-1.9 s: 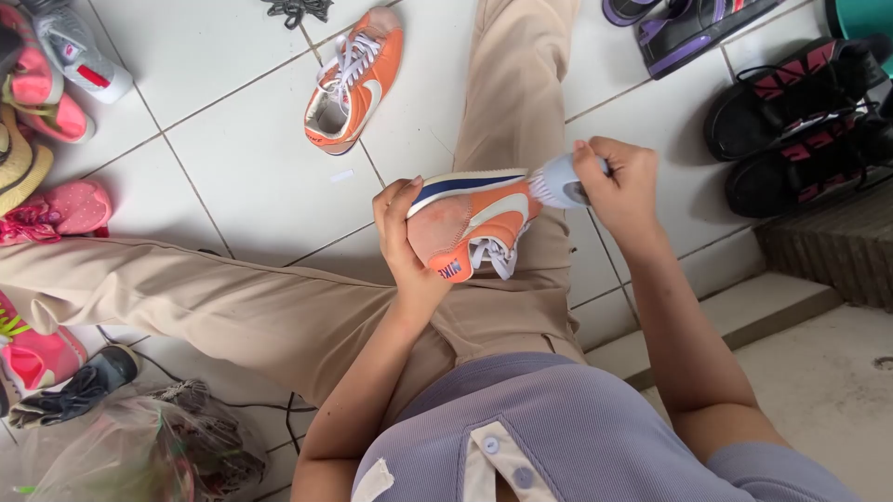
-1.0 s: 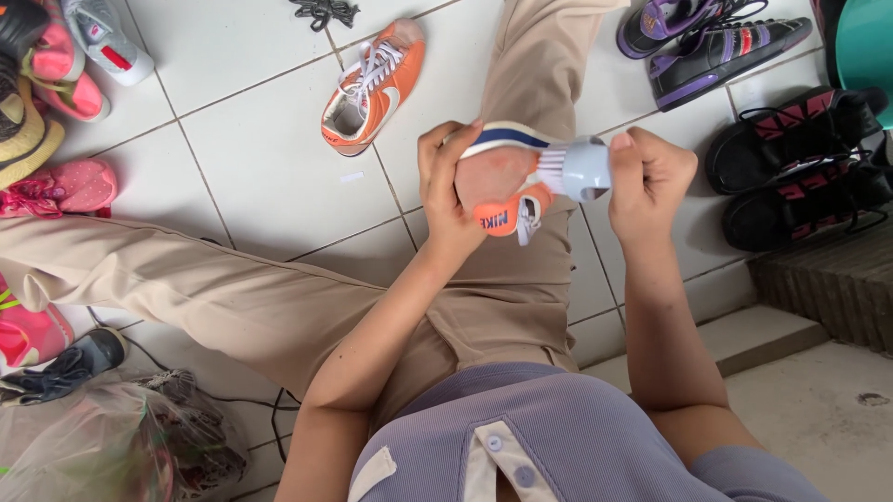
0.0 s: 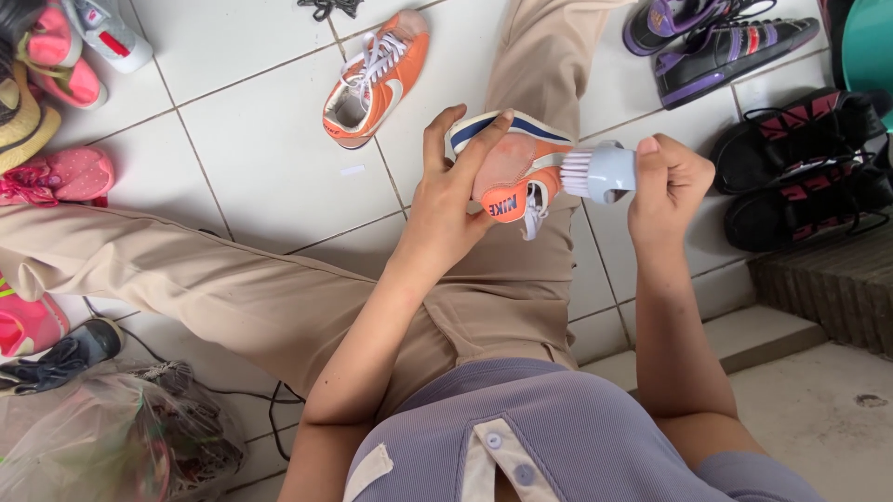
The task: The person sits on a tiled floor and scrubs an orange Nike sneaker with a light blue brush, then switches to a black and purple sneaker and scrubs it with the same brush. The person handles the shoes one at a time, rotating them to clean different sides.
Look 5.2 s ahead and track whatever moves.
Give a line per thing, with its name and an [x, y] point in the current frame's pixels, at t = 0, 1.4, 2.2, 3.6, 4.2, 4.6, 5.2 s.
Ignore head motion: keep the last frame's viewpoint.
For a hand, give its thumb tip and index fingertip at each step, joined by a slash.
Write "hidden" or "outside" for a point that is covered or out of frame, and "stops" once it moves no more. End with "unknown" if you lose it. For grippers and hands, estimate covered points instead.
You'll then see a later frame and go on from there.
orange Nike sneaker: [513, 165] [494, 212] [507, 206] [498, 204] [483, 215] [502, 213] [502, 208]
light blue scrub brush: [600, 172] [560, 176] [566, 161] [557, 159] [501, 198] [566, 145] [606, 144]
left hand: [505, 205]/[509, 118] [481, 251]/[453, 182] [502, 262]/[469, 195] [497, 253]/[454, 195] [495, 260]/[456, 196] [493, 259]/[447, 176] [485, 269]/[452, 184]
right hand: [654, 132]/[650, 195] [541, 175]/[562, 149] [556, 150]/[570, 132] [541, 142]/[569, 147] [469, 196]/[503, 186] [539, 129]/[579, 145] [582, 142]/[615, 146]

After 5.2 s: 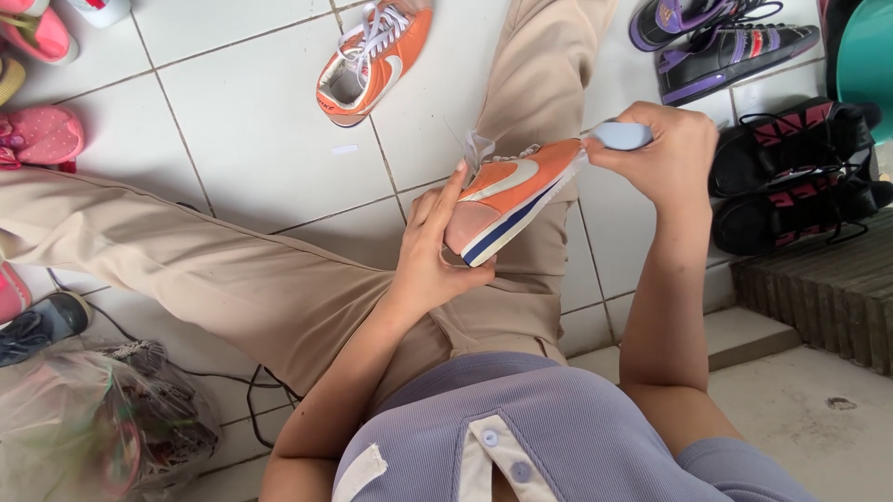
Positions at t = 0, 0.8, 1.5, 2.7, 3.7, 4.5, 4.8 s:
orange Nike sneaker: [509, 198] [454, 206] [544, 205] [472, 166] [427, 148] [489, 165] [480, 164]
light blue scrub brush: [617, 138] [607, 164] [702, 164] [562, 127] [502, 201] [547, 191] [564, 176]
left hand: [487, 260]/[460, 170] [476, 249]/[389, 214] [574, 268]/[502, 218] [447, 165]/[437, 140] [380, 150]/[375, 151] [452, 169]/[468, 162] [429, 160]/[444, 154]
right hand: [592, 135]/[626, 141] [597, 155]/[629, 159] [722, 162]/[732, 148] [596, 105]/[586, 91] [510, 196]/[514, 183] [523, 216]/[558, 186] [551, 178]/[572, 161]

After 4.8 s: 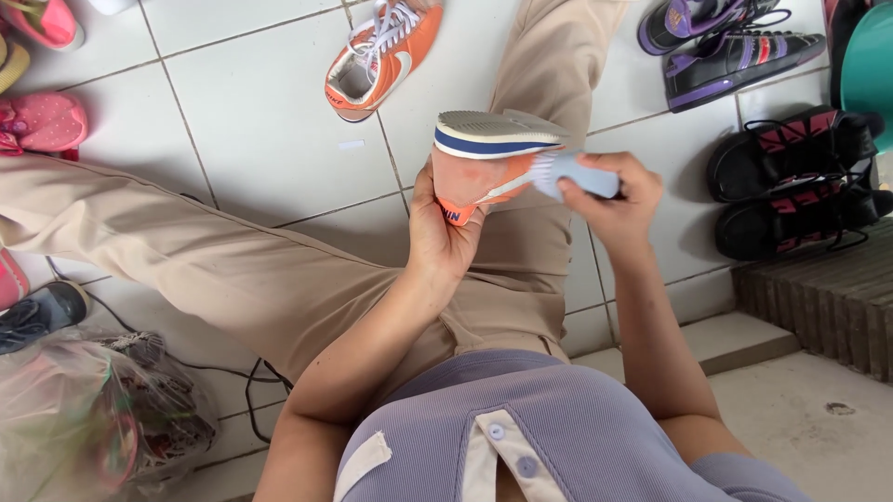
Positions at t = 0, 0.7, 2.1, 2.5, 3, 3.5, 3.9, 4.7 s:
orange Nike sneaker: [488, 162] [508, 162] [501, 161] [499, 165] [504, 163] [500, 194] [520, 174] [419, 167]
light blue scrub brush: [572, 176] [593, 169] [605, 160] [577, 171] [551, 201] [545, 192] [650, 125] [496, 169]
left hand: [437, 157]/[453, 151] [452, 153]/[469, 149] [444, 152]/[456, 156] [444, 154]/[452, 167] [444, 156]/[450, 170] [455, 185]/[436, 179] [409, 186]/[438, 140] [432, 266]/[370, 172]
right hand: [559, 178]/[580, 161] [590, 156]/[605, 141] [582, 160]/[607, 146] [561, 174]/[584, 157] [534, 214]/[552, 192] [529, 195]/[550, 165] [661, 112]/[691, 79] [513, 170]/[518, 141]

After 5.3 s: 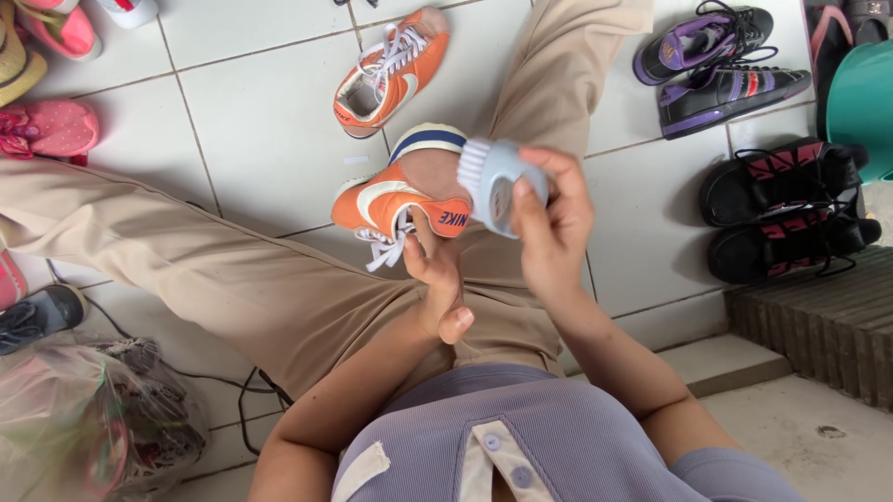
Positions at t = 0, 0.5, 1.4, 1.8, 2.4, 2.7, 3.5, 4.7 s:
orange Nike sneaker: [407, 188] [424, 200] [413, 190] [417, 191] [459, 178] [480, 171] [509, 162] [491, 220]
light blue scrub brush: [500, 184] [520, 182] [474, 254] [496, 195] [532, 203] [576, 205] [623, 206] [570, 191]
left hand: [470, 311]/[398, 238] [498, 339]/[434, 262] [482, 328]/[400, 240] [452, 310]/[375, 232] [473, 294]/[405, 189] [466, 288]/[406, 176] [376, 176]/[405, 105] [423, 202]/[418, 193]
right hand: [525, 184]/[525, 155] [534, 183]/[540, 150] [467, 271]/[465, 242] [514, 187]/[515, 154] [549, 215]/[557, 185] [622, 211]/[632, 182] [666, 179]/[657, 174] [559, 186]/[580, 178]

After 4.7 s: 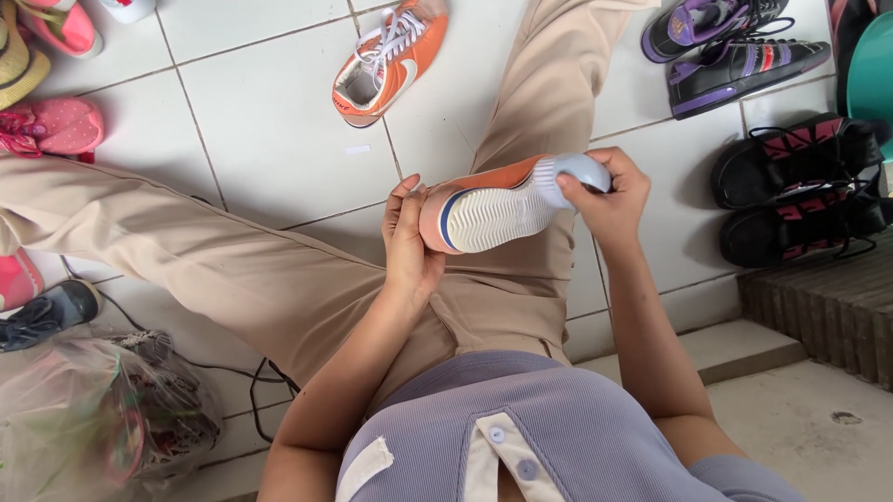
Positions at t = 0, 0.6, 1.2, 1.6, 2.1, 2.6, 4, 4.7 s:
orange Nike sneaker: [491, 209] [491, 198] [484, 210] [413, 146] [299, 27] [319, 35] [305, 96] [323, 110]
orange Nike sneaker: [391, 61] [391, 61] [391, 61] [391, 61] [391, 61] [391, 61] [366, 94] [375, 90]
light blue scrub brush: [572, 177] [567, 172] [575, 148] [503, 147] [424, 181] [431, 186] [458, 189] [763, 141]
left hand: [421, 192]/[416, 183] [415, 195]/[408, 193] [453, 256]/[431, 214] [416, 236]/[364, 196] [278, 69]/[285, 55] [358, 74]/[312, 57] [347, 133]/[323, 132] [471, 111]/[446, 70]
right hand: [561, 172]/[583, 164] [554, 169]/[584, 173] [587, 128]/[606, 145] [544, 133]/[543, 152] [487, 168]/[499, 191] [486, 174]/[494, 194] [476, 193]/[481, 203] [684, 115]/[711, 90]

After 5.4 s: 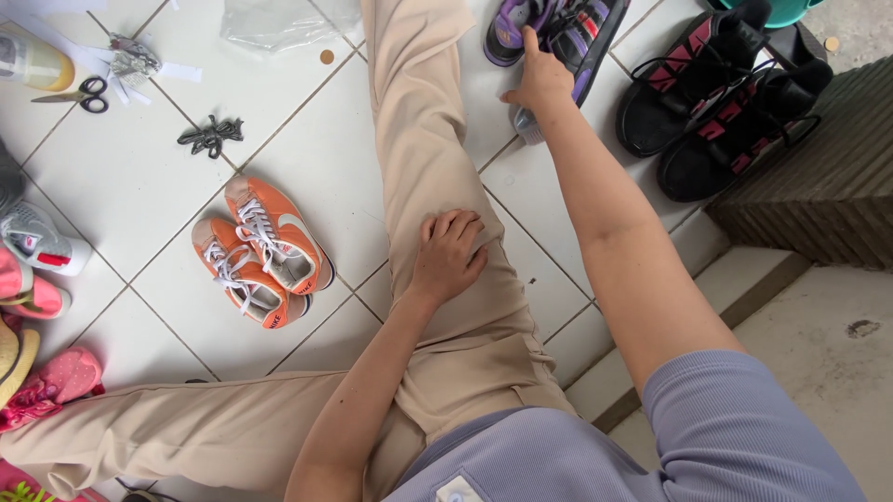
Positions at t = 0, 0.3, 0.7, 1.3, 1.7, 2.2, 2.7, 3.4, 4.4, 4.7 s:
light blue scrub brush: [527, 124] [527, 124] [527, 124] [527, 124] [527, 124] [527, 124] [279, 382] hidden hidden [299, 328]
black and purple sneaker: [516, 25] [523, 69] [505, 105] [481, 118] [468, 100] [373, 168] [329, 205] [259, 216] [227, 224] [264, 230]
black and purple sneaker: [586, 39] [593, 65] [568, 91] [548, 114] [537, 116] [480, 135] stops
left hand: [484, 245]/[479, 228] [481, 247]/[480, 230] [475, 242]/[476, 218] [506, 180]/[509, 166] [507, 181]/[485, 161] [422, 266]/[404, 254] [343, 315]/[344, 318] [285, 288]/[303, 256] [210, 287]/[250, 280] [256, 284]/[254, 275]
right hand: [504, 100]/[529, 26] [510, 141]/[534, 112] [513, 174]/[537, 144] [516, 200]/[522, 170] [507, 194]/[519, 153] [492, 181]/[512, 138] [353, 290]/[358, 280] [353, 260]/[379, 276] [338, 272]/[364, 279] [355, 248]/[370, 242]

